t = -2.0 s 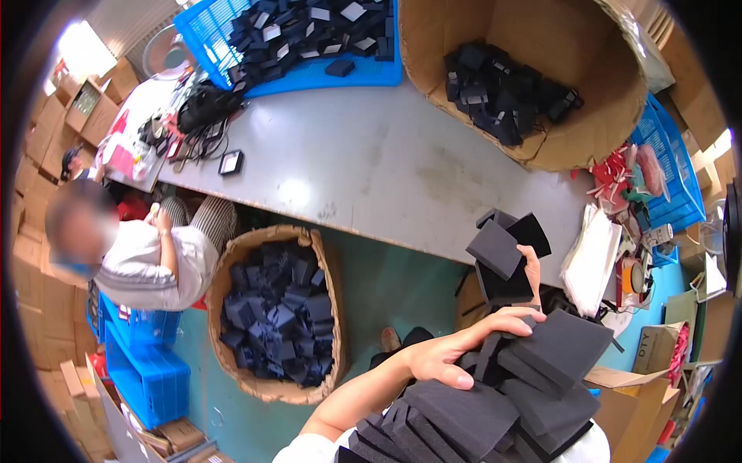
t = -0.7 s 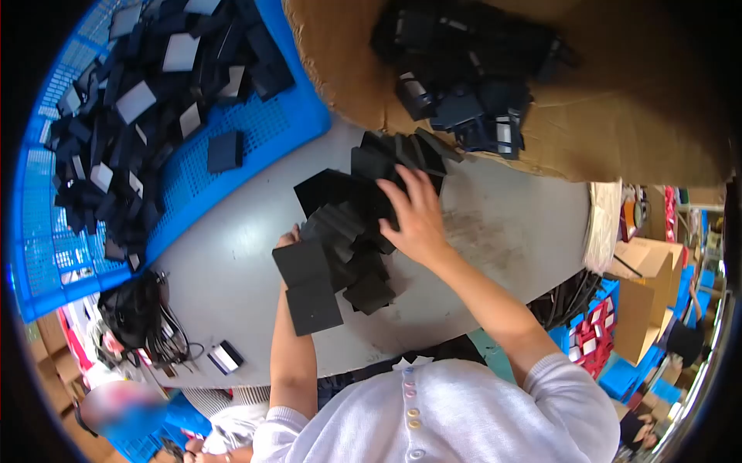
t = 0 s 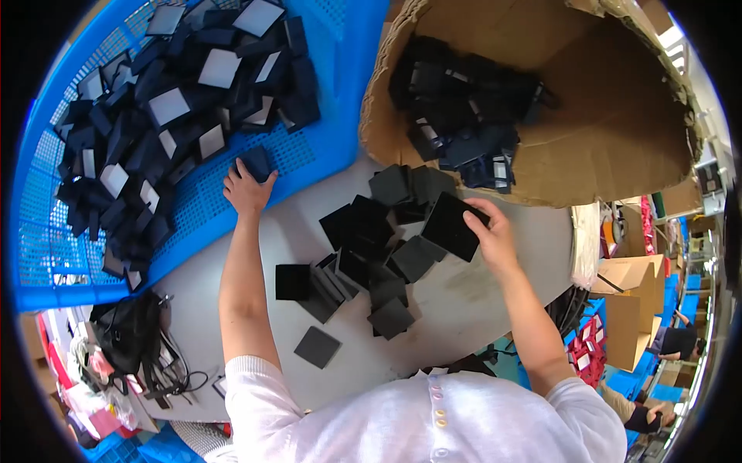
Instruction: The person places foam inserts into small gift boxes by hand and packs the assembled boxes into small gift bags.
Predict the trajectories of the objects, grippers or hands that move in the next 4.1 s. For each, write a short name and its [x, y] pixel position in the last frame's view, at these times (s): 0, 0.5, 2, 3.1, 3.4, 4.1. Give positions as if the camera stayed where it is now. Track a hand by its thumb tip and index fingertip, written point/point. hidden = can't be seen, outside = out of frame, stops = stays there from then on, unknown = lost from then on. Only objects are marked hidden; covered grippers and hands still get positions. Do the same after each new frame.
small navy gift box: [256, 163] [283, 156] hidden [442, 315] [431, 307] [393, 300]
black foam insert: [454, 227] [447, 235] hidden [426, 301] [421, 296] [392, 297]
left hand: [270, 174]/[238, 161] [366, 202]/[364, 200] [285, 160]/[262, 140] [452, 341]/[409, 281] [423, 307]/[397, 281] [380, 298]/[372, 283]
right hand: [467, 214]/[467, 202] [462, 221]/[461, 207] [461, 366]/[448, 354] [439, 283]/[429, 273] [446, 270]/[422, 250] [404, 282]/[404, 247]

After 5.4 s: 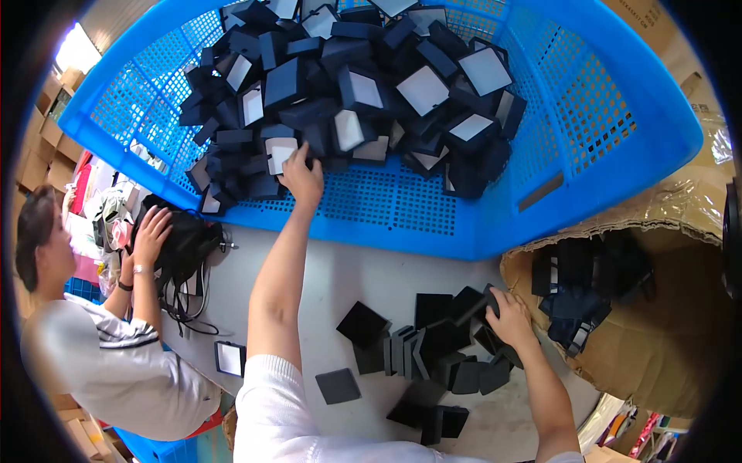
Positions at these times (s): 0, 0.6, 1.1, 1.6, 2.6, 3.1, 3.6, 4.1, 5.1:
small navy gift box: [282, 155] [335, 216] [410, 336] [466, 406] [356, 392] stops
small navy gift box: hidden [380, 271] [380, 271] [380, 271] [374, 270] [471, 406] [435, 404] [355, 341] [291, 339]
small navy gift box: hidden [418, 283] [418, 283] [418, 283] [418, 283] [418, 283] [418, 283] [418, 283] [491, 393]
black foam insert: [492, 303] [509, 341] [490, 389] [467, 406] [356, 393] stops
black foam insert: hidden hidden hidden hidden [517, 363] [474, 410] [434, 401] [353, 339] [285, 330]
left hand: [320, 160]/[307, 145] [339, 216]/[316, 199] [404, 325]/[408, 314] [469, 394]/[469, 381] [366, 274]/[360, 271] [457, 382]/[467, 364] [428, 385]/[432, 366] [362, 332]/[356, 322] [472, 367]/[469, 344]
right hand: [495, 311]/[499, 287] [515, 349]/[526, 333] [510, 388]/[520, 373] [493, 382]/[493, 362] [492, 382]/[522, 353] [517, 394]/[515, 363] [458, 381]/[453, 376] [446, 334]/[453, 312] [504, 358]/[514, 340]

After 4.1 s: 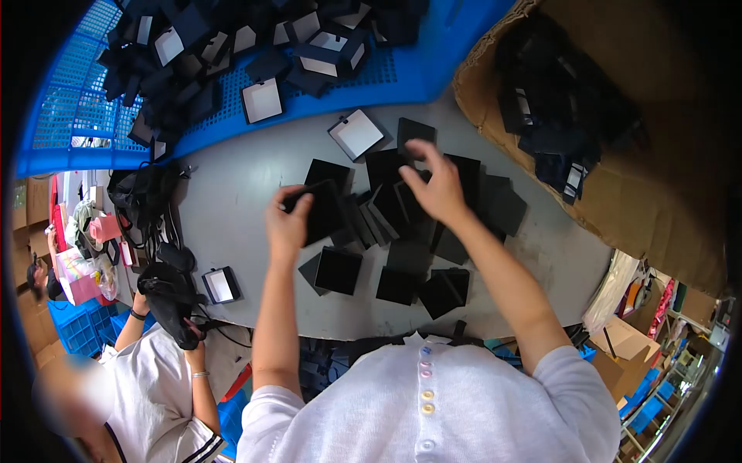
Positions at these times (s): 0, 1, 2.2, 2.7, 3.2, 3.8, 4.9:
small navy gift box: [315, 212] [253, 228] stops
small navy gift box: [357, 134] [454, 208] [287, 222] stops
small navy gift box: [262, 101] [262, 101] [262, 101] [388, 209] [410, 243] [304, 229] [304, 229]
black foam insert: [315, 212] [250, 229] stops
black foam insert: hidden hidden [460, 159] [406, 214] [410, 240] [300, 227] [300, 227]
black foam insert: hidden hidden [392, 164] [392, 164] [392, 164] [392, 164] [421, 211]
left hand: [317, 198]/[309, 190] [434, 193]/[422, 166] [255, 114]/[237, 113] [370, 186]/[370, 161] [413, 253]/[383, 193] [293, 160]/[274, 130] [408, 200]/[404, 178]
right hand: [407, 175]/[408, 148] [471, 177]/[478, 153] [463, 185]/[467, 145] [413, 242]/[404, 201] [461, 224]/[440, 190] [411, 169]/[417, 143] [447, 184]/[447, 158]

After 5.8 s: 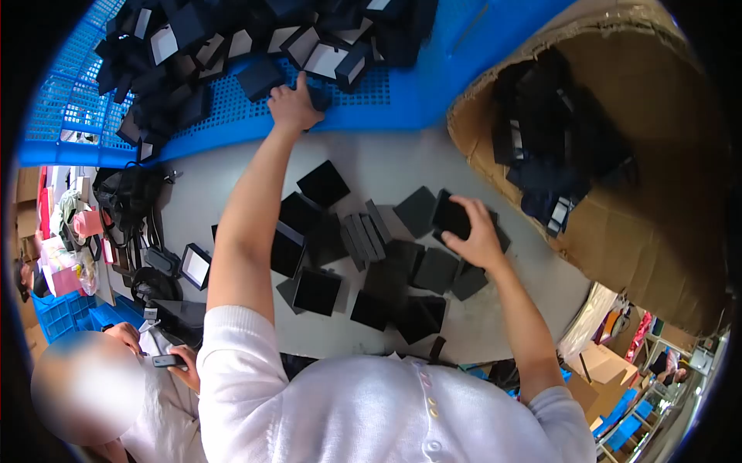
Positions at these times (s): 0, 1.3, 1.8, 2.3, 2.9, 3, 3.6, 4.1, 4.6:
small navy gift box: [315, 100] [343, 279] stops
small navy gift box: hidden hidden [334, 126] [456, 275] [465, 311] [469, 306] [463, 310] [453, 296] [296, 212]
black foam insert: hidden [485, 239] [538, 251] [489, 306] [503, 361] [507, 358] [494, 362] [475, 335] [308, 230]
black foam insert: hidden [479, 222] [534, 219] [491, 220] [513, 251] [516, 246] [505, 248] [531, 246] [509, 230]
left hand: [320, 113]/[305, 68] [337, 128]/[310, 105] [322, 110]/[319, 94] [473, 266]/[477, 240] [468, 380]/[499, 286] [474, 381]/[497, 284] [489, 313]/[489, 298] [485, 311]/[471, 280] [395, 164]/[367, 155]
right hand: [449, 235]/[457, 199] [481, 248]/[506, 222] [545, 240]/[554, 229] [505, 276]/[513, 244] [530, 318]/[528, 294] [534, 316]/[532, 298] [527, 317]/[519, 299] [544, 274]/[543, 255] [526, 237]/[532, 222]

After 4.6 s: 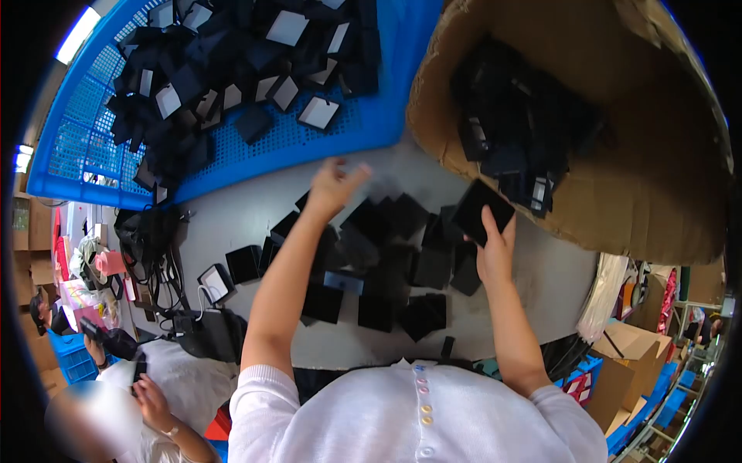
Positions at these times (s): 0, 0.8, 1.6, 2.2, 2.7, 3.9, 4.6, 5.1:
small navy gift box: [318, 112] [393, 210] [399, 222] [354, 179] stops
small navy gift box: [254, 123] [254, 123] [254, 123] [258, 118] [259, 128] [428, 241] [445, 269] [444, 269]
black foam insert: [482, 212] [428, 214] [400, 225] [371, 195] [354, 179] [354, 179] [354, 179] hidden
black foam insert: hidden hidden hidden [450, 226] [485, 206] [431, 243] [451, 263] [448, 267]
left hand: [367, 172]/[347, 171] [390, 207]/[384, 189] [388, 222]/[386, 203] [282, 128]/[260, 112] [276, 145]/[259, 106] [419, 282]/[400, 212] [410, 235]/[425, 239] [418, 231]/[444, 235]
right hand: [490, 208]/[497, 196] [432, 211]/[446, 189] [428, 217]/[432, 194] [455, 229]/[467, 202] [493, 195]/[500, 186] [447, 256]/[461, 221] [473, 243]/[459, 229] [477, 242]/[459, 231]

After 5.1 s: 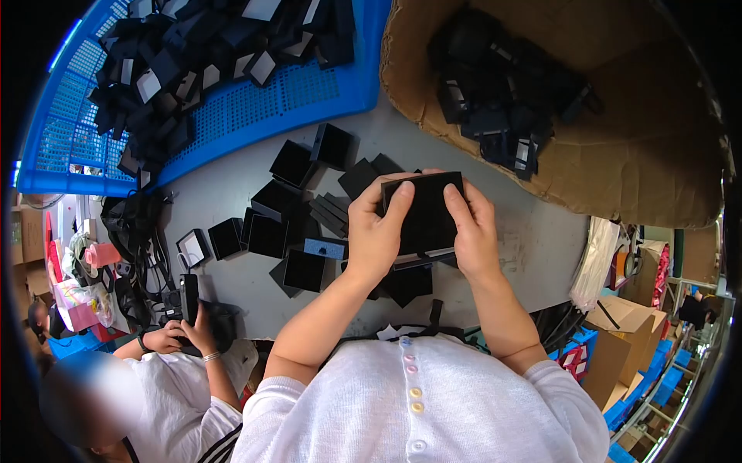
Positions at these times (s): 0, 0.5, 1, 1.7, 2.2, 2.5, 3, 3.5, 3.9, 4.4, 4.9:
small navy gift box: [420, 218] [422, 219] [460, 239] [479, 247] [479, 251] [479, 250] [455, 238] [442, 232] [337, 191] [339, 179] [339, 179]
small navy gift box: hidden hidden hidden hidden hidden hidden hidden hidden [244, 64] [244, 64] [306, 118]
black foam insert: [422, 213] [421, 214] [452, 228] [508, 234] [481, 250] [482, 248] [458, 235] [443, 227] [338, 187] hidden hidden
black foam insert: hidden hidden hidden [425, 191] [425, 191] [425, 191] [425, 191] [425, 191] [425, 191] [440, 191] [409, 167]
left hand: [386, 174]/[417, 181] [370, 174]/[414, 179] [444, 254]/[435, 210] [474, 276]/[457, 228] [467, 261]/[451, 213] [476, 291]/[456, 212] [455, 263]/[431, 197] [435, 245]/[423, 195] [320, 183]/[312, 170] [249, 76]/[226, 74] [294, 108]/[299, 101]
right hand: [451, 185]/[432, 176] [455, 182]/[451, 190] [463, 181]/[455, 183] [511, 211]/[509, 200] [514, 222]/[509, 206] [504, 247]/[510, 207] [496, 226]/[504, 180] [460, 195]/[454, 179] [431, 202]/[443, 172] [438, 207]/[447, 169] [412, 187]/[410, 147]

